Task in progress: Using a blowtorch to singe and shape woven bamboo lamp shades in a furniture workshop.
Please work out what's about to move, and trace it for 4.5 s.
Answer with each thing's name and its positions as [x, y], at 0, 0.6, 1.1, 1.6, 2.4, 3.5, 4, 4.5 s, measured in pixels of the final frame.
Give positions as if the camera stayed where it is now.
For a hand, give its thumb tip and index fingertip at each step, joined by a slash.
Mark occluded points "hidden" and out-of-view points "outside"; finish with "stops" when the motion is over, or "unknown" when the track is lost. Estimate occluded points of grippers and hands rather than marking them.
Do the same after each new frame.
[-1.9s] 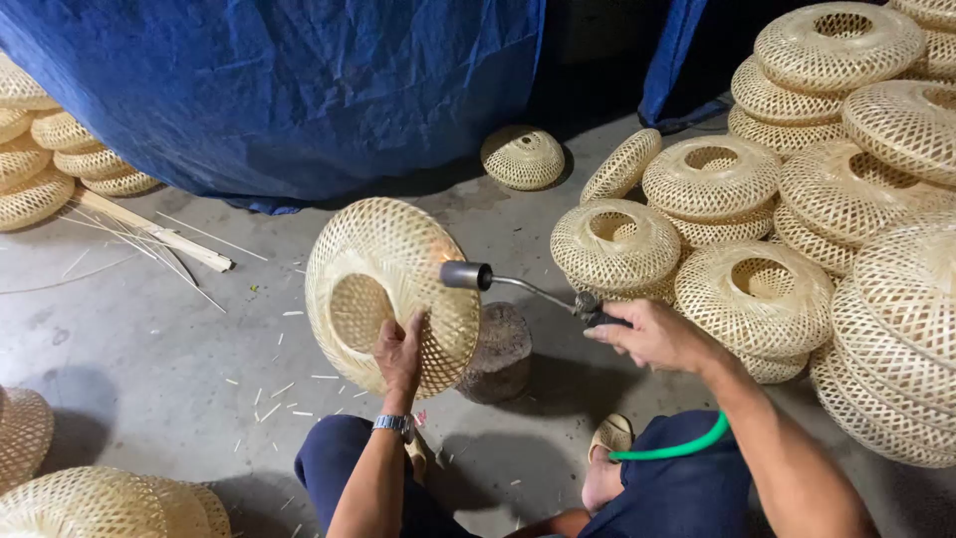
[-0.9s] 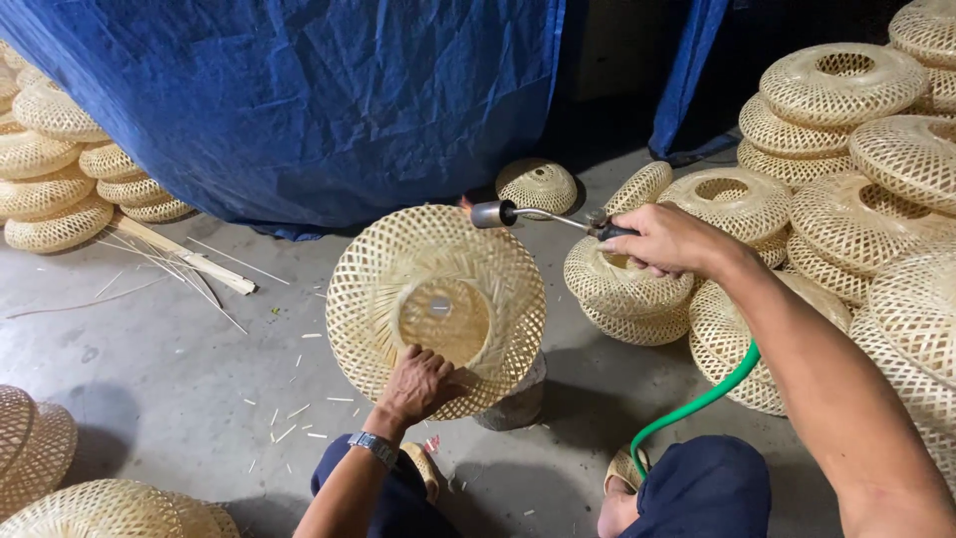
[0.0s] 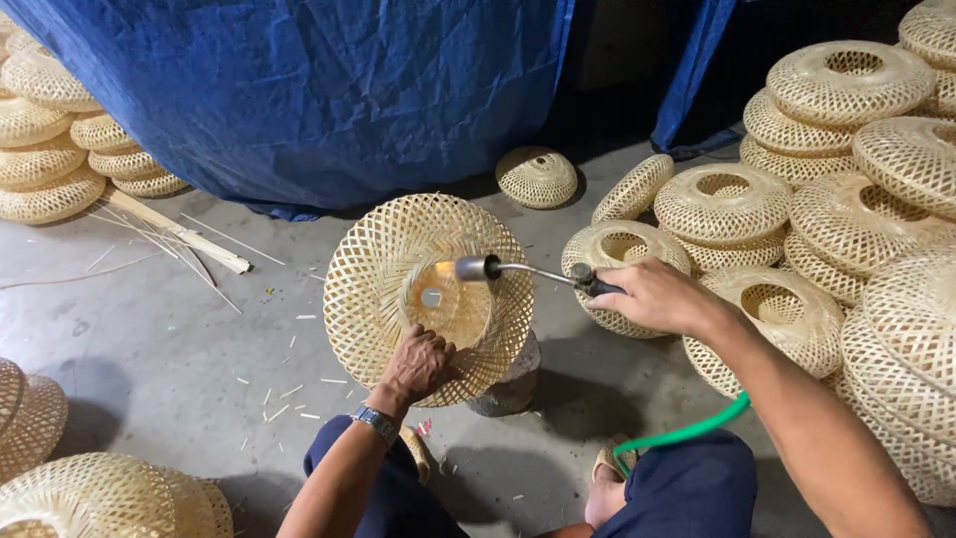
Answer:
gas blowtorch with green hose: [547, 273] [483, 272] [530, 281] [479, 286] [477, 300] [539, 282] [540, 323] [549, 243]
woven bamboo lamp shade: [429, 299] [446, 312] [407, 300] [409, 289] [433, 296] [412, 298] [371, 290] [386, 296]
left hand: [464, 377]/[443, 360] [477, 378]/[457, 365] [464, 347]/[445, 330] [475, 350]/[456, 336] [490, 361]/[471, 342] [470, 356]/[452, 324] [340, 280]/[350, 289] [321, 331]/[341, 312]
right hand: [595, 302]/[596, 286] [527, 303]/[536, 289] [566, 315]/[580, 301] [517, 315]/[515, 286] [509, 342]/[514, 320] [572, 336]/[585, 320] [591, 367]/[589, 353] [590, 282]/[587, 284]

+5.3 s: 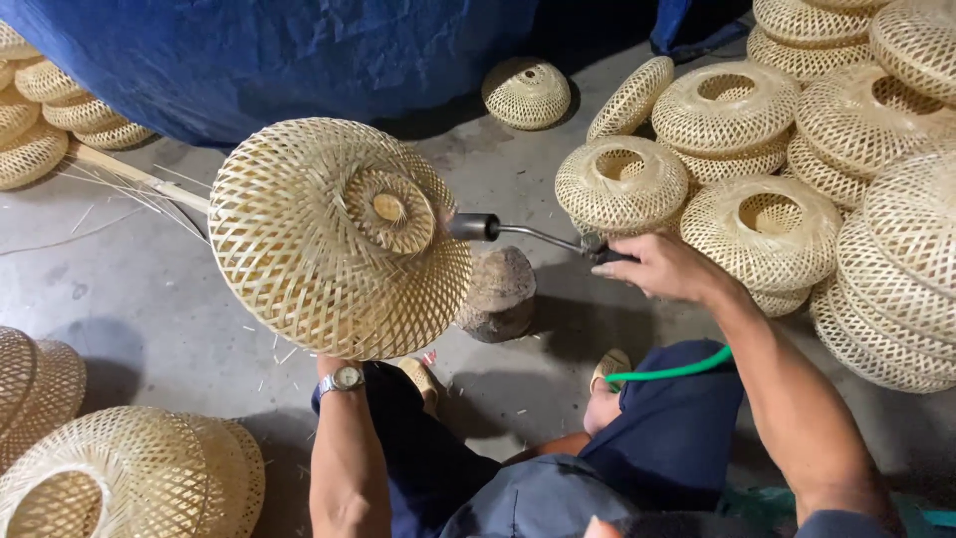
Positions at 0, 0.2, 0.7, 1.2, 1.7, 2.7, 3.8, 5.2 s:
gas blowtorch with green hose: [547, 238] [533, 189] [506, 207] [503, 114] [566, 153] [471, 182] [481, 172] [708, 189]
woven bamboo lamp shade: [339, 239] [330, 235] [365, 260] [371, 252] [347, 253] [337, 249] [91, 484] hidden
left hand: [300, 266]/[321, 235] [303, 269]/[325, 239] [273, 300]/[294, 264] [255, 315]/[274, 280] [306, 256]/[324, 228] [290, 268]/[301, 264] [173, 440]/[138, 461] [607, 305]/[604, 293]
right hand: [602, 269]/[598, 263] [580, 230]/[584, 226] [557, 252]/[557, 218] [573, 152]/[564, 147] [633, 177]/[628, 183] [540, 207]/[528, 180] [541, 208]/[537, 197] [695, 250]/[696, 248]

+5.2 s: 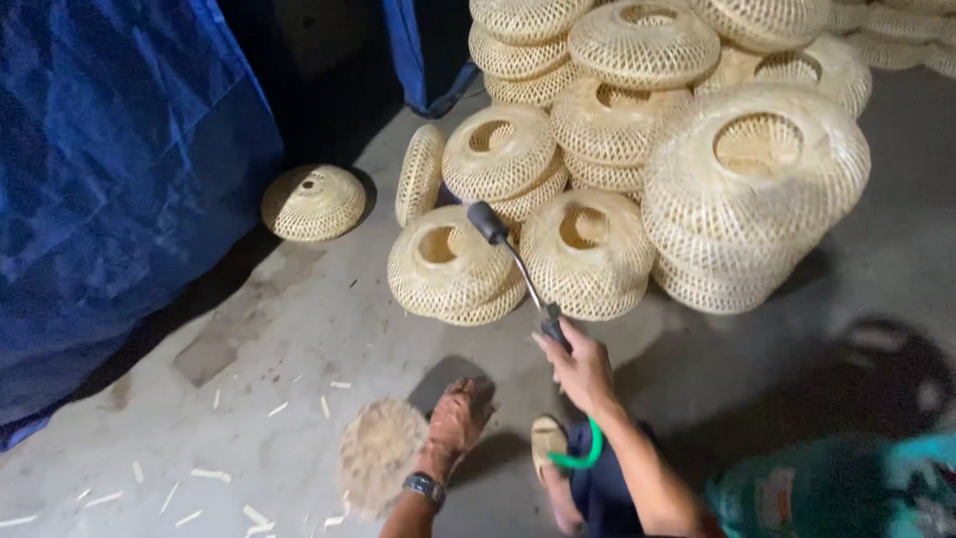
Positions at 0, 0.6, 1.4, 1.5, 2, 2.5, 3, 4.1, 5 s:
gas blowtorch with green hose: [524, 273] [528, 267] [455, 320] [454, 334] [394, 404] [398, 413] [384, 418] [381, 415] [385, 433]
woven bamboo lamp shade: [448, 260] [444, 226] [372, 350] [365, 386] [351, 442] [362, 437] [353, 444] [338, 441] [338, 452]
left hand: [494, 403]/[486, 388] [482, 277]/[452, 234] [421, 409]/[402, 370] [409, 445]/[390, 396] [395, 471]/[377, 421] [370, 435]/[306, 431] [403, 457]/[373, 418] [384, 449]/[365, 430] [408, 479]/[376, 447]
right hand: [542, 340]/[542, 332] [545, 333]/[544, 324] [497, 358]/[502, 334] [489, 358]/[493, 335] [438, 427]/[449, 413] [443, 433]/[454, 428] [414, 450]/[430, 450] [427, 452]/[426, 442] [433, 458]/[419, 437]

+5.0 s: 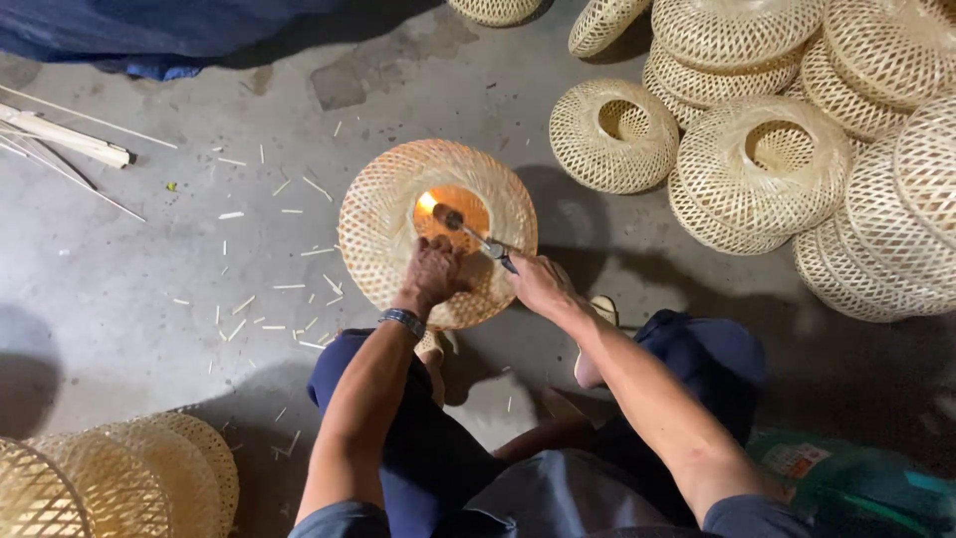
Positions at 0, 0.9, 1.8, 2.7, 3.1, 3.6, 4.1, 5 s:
gas blowtorch with green hose: [480, 239] [482, 230] [475, 243] [488, 224] [485, 235] [495, 232] [486, 237] [550, 245]
woven bamboo lamp shade: [438, 233] [434, 232] [450, 243] [432, 232] [446, 248] [452, 255] [442, 246] [408, 222]
left hand: [473, 292]/[454, 255] [483, 268]/[455, 239] [479, 290]/[458, 253] [486, 283]/[461, 233] [481, 295]/[460, 247] [465, 310]/[444, 280] [482, 290]/[460, 258] [461, 275]/[444, 241]
right hand: [513, 278]/[506, 256] [514, 275]/[515, 251] [512, 280]/[511, 255] [520, 266]/[521, 259] [522, 271]/[516, 246] [531, 264]/[529, 246] [527, 270]/[522, 246] [596, 297]/[606, 271]

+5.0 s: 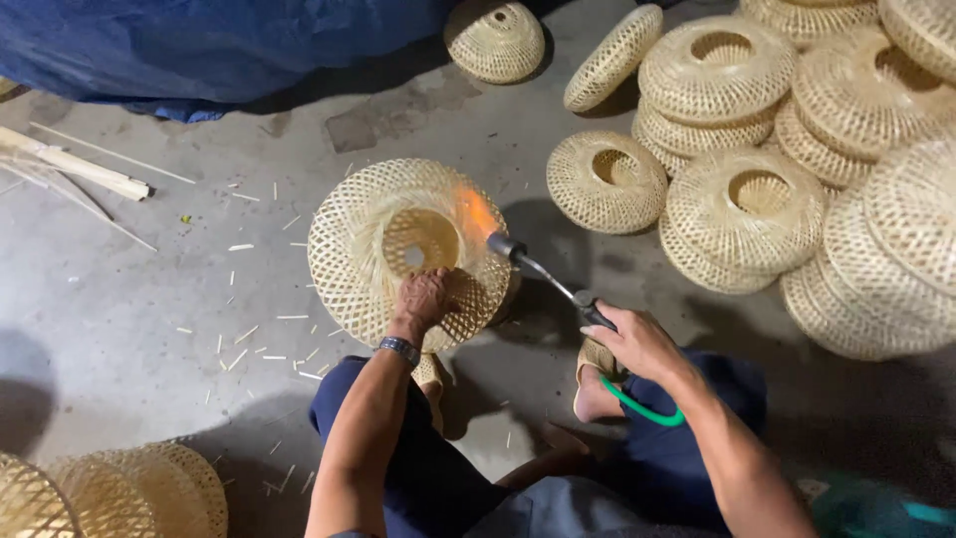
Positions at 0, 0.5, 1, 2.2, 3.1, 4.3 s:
gas blowtorch with green hose: [548, 278] [577, 271] [580, 272] [598, 259] [631, 243] [591, 264]
woven bamboo lamp shade: [411, 254] [415, 263] [413, 256] [414, 254] [438, 227] [383, 209]
left hand: [462, 306]/[445, 273] [450, 310]/[433, 267] [460, 294]/[441, 264] [423, 261]/[410, 255] [377, 227]/[418, 235] [324, 224]/[354, 212]
right hand: [593, 329]/[602, 303] [608, 315]/[616, 314] [611, 324]/[606, 323] [641, 313]/[632, 313] [706, 308]/[714, 318] [652, 335]/[640, 328]

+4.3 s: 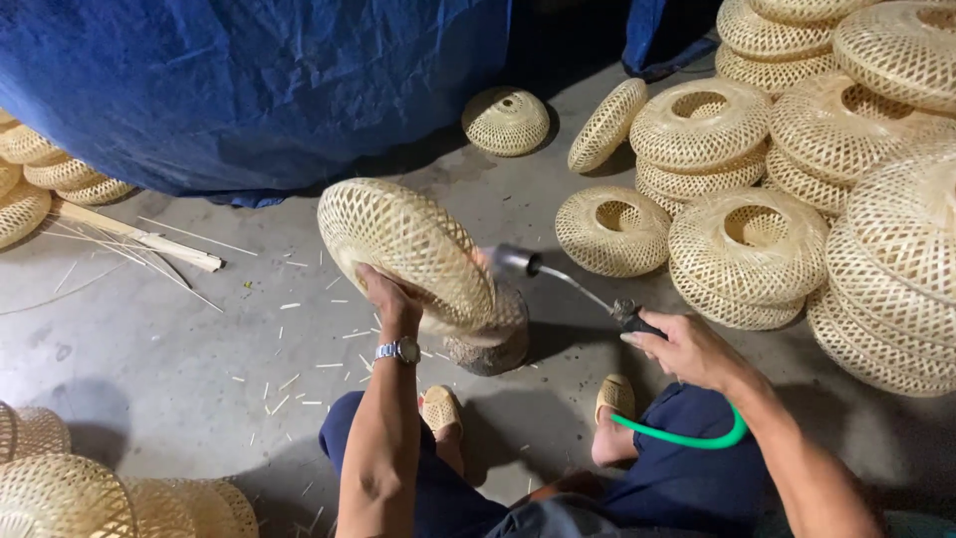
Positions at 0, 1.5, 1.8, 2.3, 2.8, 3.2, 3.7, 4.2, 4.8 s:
gas blowtorch with green hose: [577, 287] [560, 316] [570, 305] [572, 307] [567, 320] [558, 334] [562, 312] [568, 309] [563, 299]
woven bamboo lamp shade: [406, 254] [394, 236] [389, 244] [384, 255] [389, 248] [383, 241] [366, 227] [371, 222] [369, 235]
left hand: [357, 266]/[383, 258] [356, 259]/[378, 250] [336, 265]/[363, 252] [343, 267]/[359, 254] [341, 252]/[355, 236] [334, 251]/[349, 239] [335, 245]/[346, 231] [335, 248]/[352, 226] [328, 251]/[350, 240]
right hand: [633, 346]/[625, 343] [627, 372]/[611, 360] [626, 364]/[616, 362] [625, 362]/[618, 357] [615, 367]/[620, 361] [606, 371]/[610, 362] [614, 359]/[610, 360] [623, 364]/[618, 371] [610, 355]/[612, 356]

